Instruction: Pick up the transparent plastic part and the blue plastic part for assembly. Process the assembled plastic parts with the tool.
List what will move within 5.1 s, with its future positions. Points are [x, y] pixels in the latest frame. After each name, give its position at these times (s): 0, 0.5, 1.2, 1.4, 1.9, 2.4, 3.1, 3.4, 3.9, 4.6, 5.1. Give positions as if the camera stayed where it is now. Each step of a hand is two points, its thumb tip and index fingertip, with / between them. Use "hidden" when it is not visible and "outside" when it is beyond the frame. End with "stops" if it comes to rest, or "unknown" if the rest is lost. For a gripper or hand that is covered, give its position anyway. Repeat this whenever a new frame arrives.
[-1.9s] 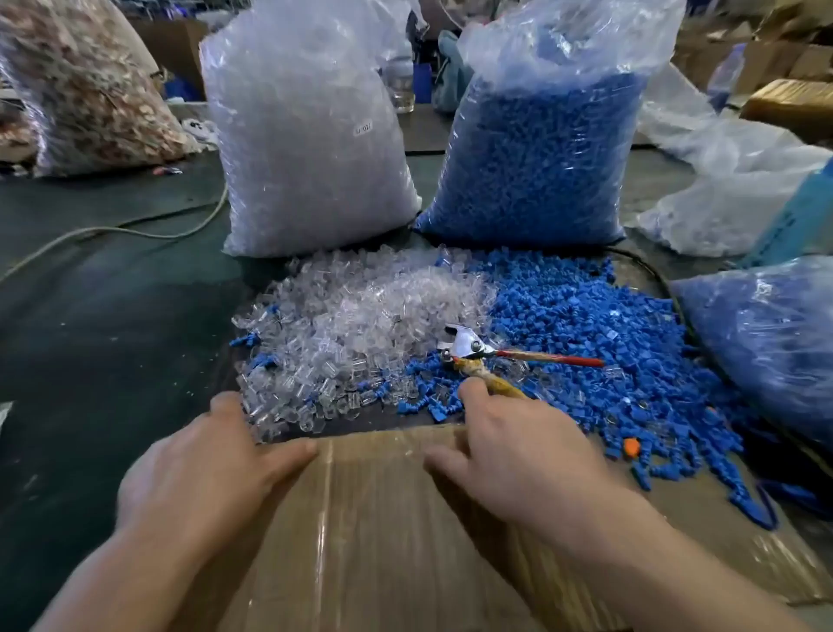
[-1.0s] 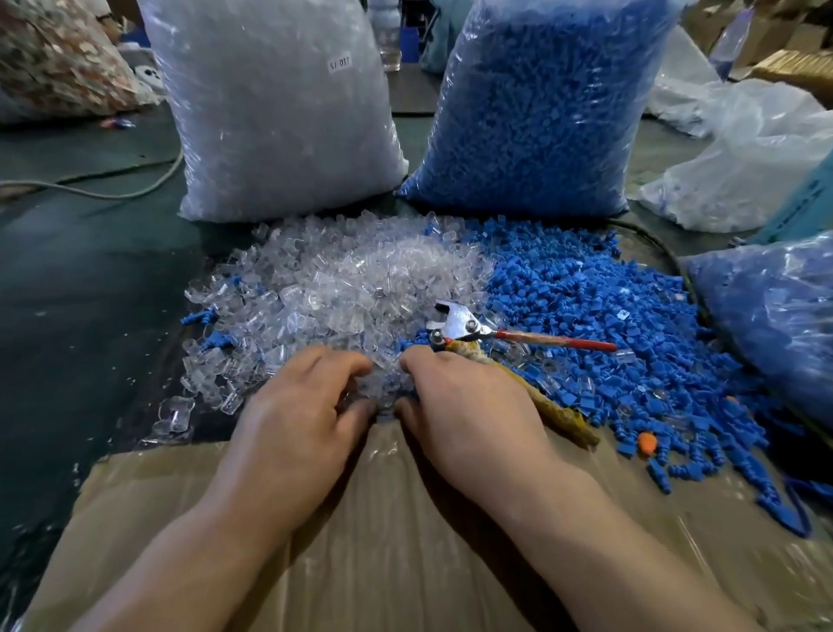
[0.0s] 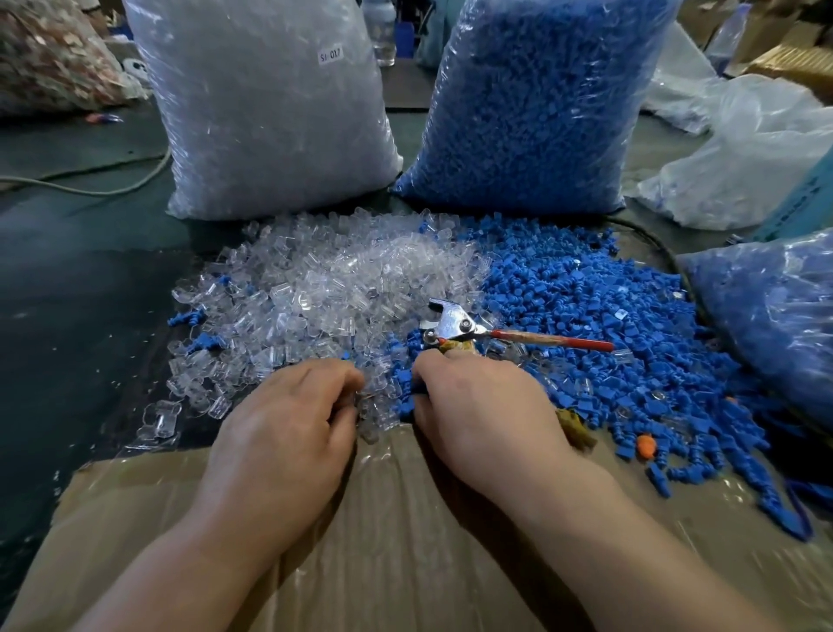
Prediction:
pliers with red and yellow handles: [482, 339] [482, 339] [482, 339] [482, 339] [482, 339] [482, 339] [482, 339] [482, 339] [478, 345] [438, 351] [421, 378]
blue and clear plastic part: hidden hidden [370, 392] [375, 386] [377, 387] [391, 390] [385, 403] [379, 393] [358, 387] [344, 370] [338, 367]
left hand: [347, 420]/[363, 391] [377, 436]/[372, 412] [388, 419]/[365, 381] [382, 417]/[374, 376] [416, 419]/[383, 375] [372, 407]/[371, 363] [394, 418]/[383, 367] [378, 403]/[384, 398] [359, 400]/[356, 384] [344, 390]/[343, 364] [338, 389]/[342, 368]
right hand: [422, 382]/[422, 380] [410, 387]/[423, 398] [378, 384]/[373, 393] [384, 374]/[378, 381] [385, 384]/[385, 388] [405, 387]/[416, 399] [388, 411]/[402, 418] [385, 399]/[395, 411] [476, 384]/[507, 312] [455, 403]/[446, 357] [439, 435]/[412, 373]

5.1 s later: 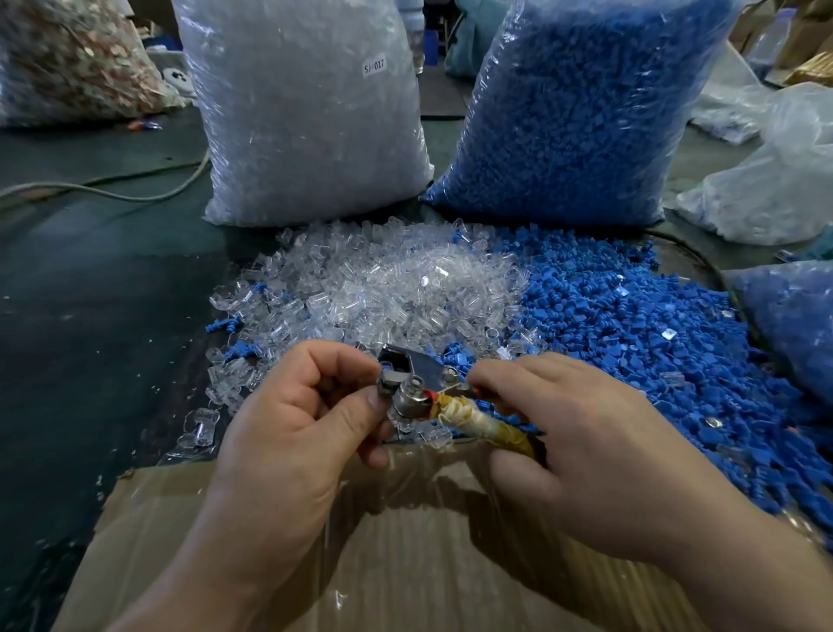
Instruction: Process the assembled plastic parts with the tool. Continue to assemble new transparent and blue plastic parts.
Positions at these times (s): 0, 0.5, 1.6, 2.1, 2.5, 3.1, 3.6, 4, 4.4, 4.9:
pliers with red and yellow handles: [466, 397] [468, 403] [510, 365] stops
blue and clear plastic part: [383, 384] [380, 388] [416, 417] [425, 548] [433, 560] stops
left hand: [383, 407]/[389, 386] [388, 399]/[383, 377] [408, 400]/[413, 438] [428, 553]/[435, 530] [416, 458]/[388, 397] [401, 419]/[390, 410] [418, 406]/[403, 373] [418, 445]/[447, 411] [392, 423]/[386, 417] [396, 406]/[407, 389]
right hand: [487, 460]/[454, 392] [482, 460]/[466, 408] [434, 415]/[444, 428] [444, 427]/[495, 445] [383, 436]/[423, 408] [412, 387]/[433, 397] [433, 382]/[428, 396] [406, 418]/[441, 404] [417, 419]/[434, 389] [435, 378]/[452, 379]

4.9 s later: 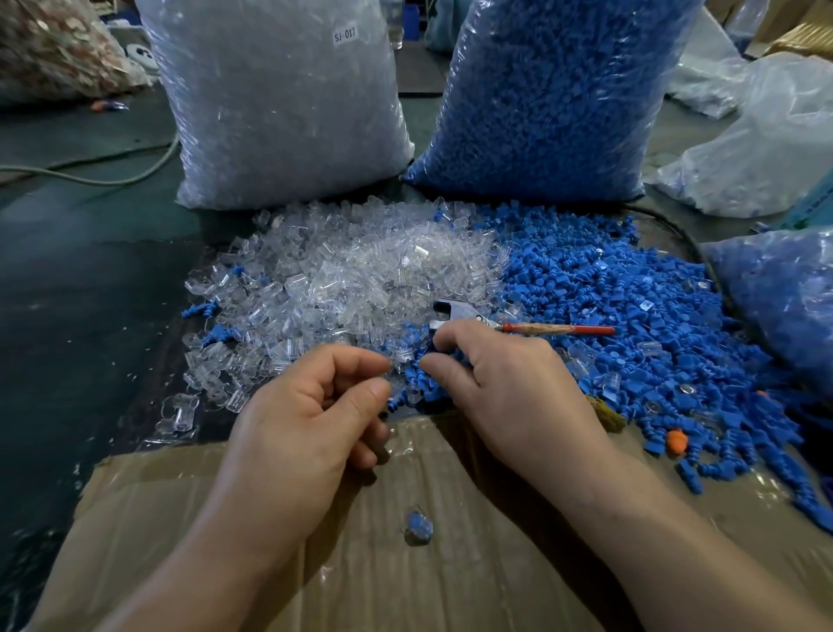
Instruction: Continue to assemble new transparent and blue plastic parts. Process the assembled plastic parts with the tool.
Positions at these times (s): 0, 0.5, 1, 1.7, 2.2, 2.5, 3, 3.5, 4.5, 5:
pliers with red and yellow handles: [492, 326] [492, 326] [492, 326] [492, 326] [491, 330] [455, 329] [442, 357] [438, 378] [478, 336] [478, 336]
blue and clear plastic part: hidden [469, 356] [401, 382] [402, 391] [390, 381] [362, 355] [358, 358] [366, 371] [403, 390] [407, 390]
left hand: [381, 383]/[392, 366] [376, 386]/[379, 384] [392, 385]/[395, 396] [402, 404]/[394, 391] [391, 394]/[382, 385] [363, 376]/[358, 357] [355, 378]/[346, 354] [365, 386]/[362, 366] [390, 394]/[397, 390] [409, 390]/[407, 402]
right hand: [419, 354]/[437, 356] [450, 371]/[431, 351] [405, 382]/[392, 373] [432, 390]/[411, 355] [496, 359]/[517, 313] [468, 377]/[467, 327] [461, 406]/[448, 343] [457, 423]/[438, 362] [413, 386]/[432, 399] [411, 392]/[438, 425]

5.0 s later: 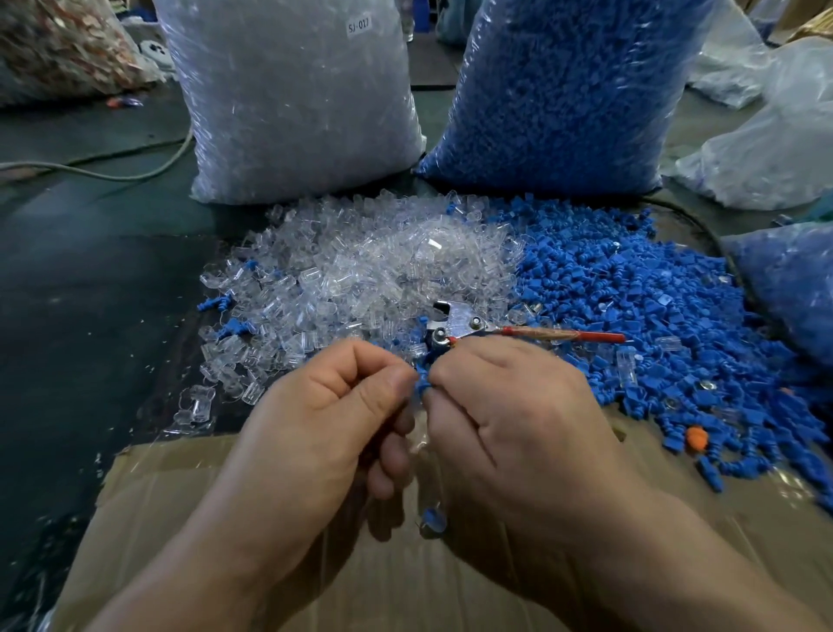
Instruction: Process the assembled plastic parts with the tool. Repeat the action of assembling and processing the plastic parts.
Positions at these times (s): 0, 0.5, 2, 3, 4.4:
pliers with red and yellow handles: [492, 331] [492, 331] [492, 331] [489, 337] [447, 366]
blue and clear plastic part: [422, 383] [428, 495] [428, 486] stops
blue and clear plastic part: hidden hidden hidden [390, 374] [372, 360]
left hand: [424, 383]/[421, 395] [432, 510]/[437, 450] [379, 367]/[390, 355] [392, 388]/[394, 372] [362, 366]/[368, 346]
right hand: [425, 385]/[453, 418] [420, 405]/[458, 370] [436, 354]/[434, 372] [490, 375]/[509, 299] [463, 412]/[447, 366]

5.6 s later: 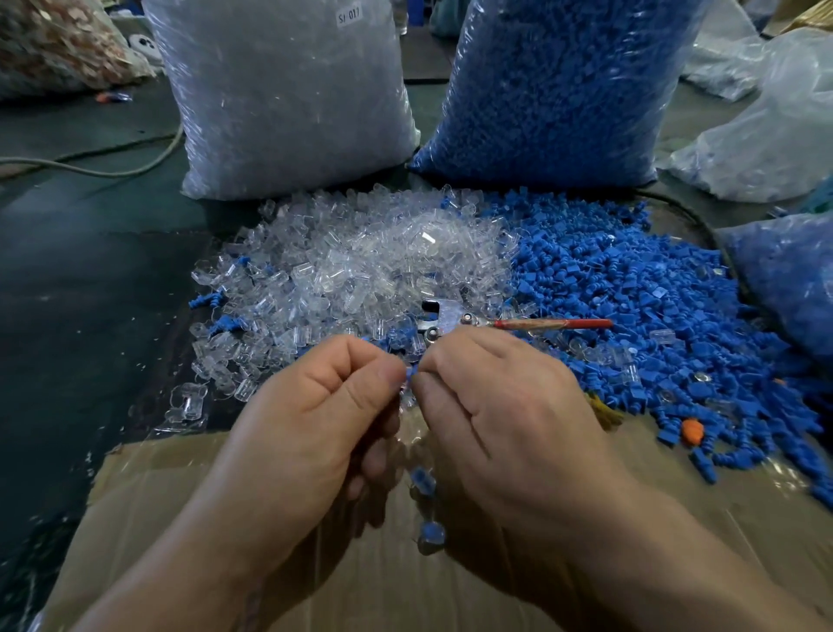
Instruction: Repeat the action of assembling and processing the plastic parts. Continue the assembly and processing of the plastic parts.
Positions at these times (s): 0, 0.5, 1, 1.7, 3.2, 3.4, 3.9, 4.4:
blue and clear plastic part: [409, 375] [406, 503] [411, 541] stops
left hand: [425, 375]/[408, 397] [397, 504]/[411, 475] [395, 418]/[394, 376] [458, 518]/[441, 493] [390, 373]/[392, 367] [396, 384]/[395, 377] [381, 370]/[386, 363] [389, 371]/[399, 369]
right hand: [411, 371]/[431, 403] [401, 416]/[432, 397] [386, 396]/[396, 375] [429, 362]/[424, 362] [435, 378]/[407, 347] [446, 371]/[424, 373] [453, 341]/[446, 324] [439, 349]/[443, 361]

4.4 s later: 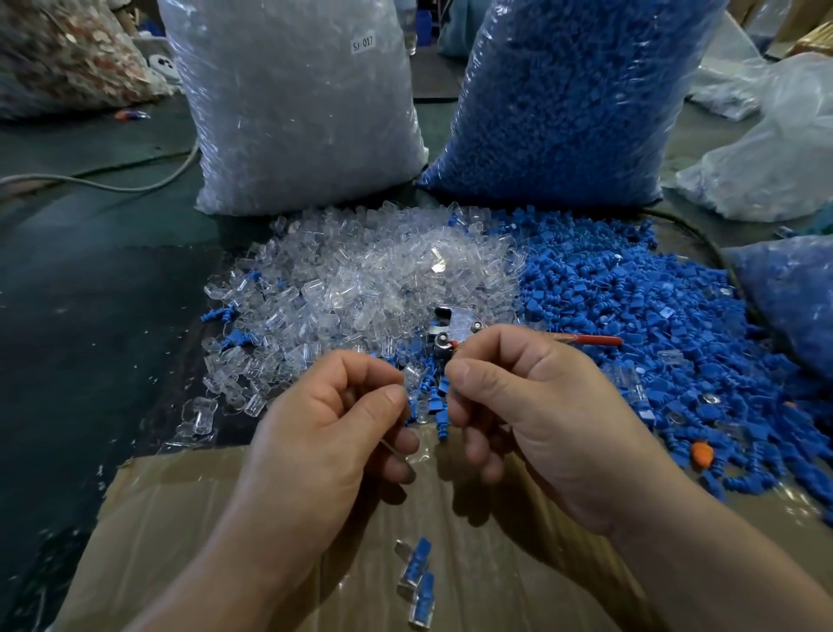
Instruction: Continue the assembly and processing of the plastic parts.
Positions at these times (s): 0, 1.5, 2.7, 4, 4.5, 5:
pliers with red and yellow handles: [484, 332] [484, 332] [457, 378] [489, 352] stops
blue and clear plastic part: hidden [406, 396] [377, 370] [408, 403] [410, 398] [397, 505]
left hand: [395, 389]/[406, 389] [406, 408]/[407, 394] [390, 380]/[378, 366] [395, 404]/[401, 400] [402, 386]/[410, 428] [401, 512]/[406, 490]
right hand: [446, 370]/[450, 381] [468, 391]/[472, 296] [478, 425]/[457, 355] [470, 379]/[483, 324] [425, 398]/[432, 405] [412, 433]/[454, 420]

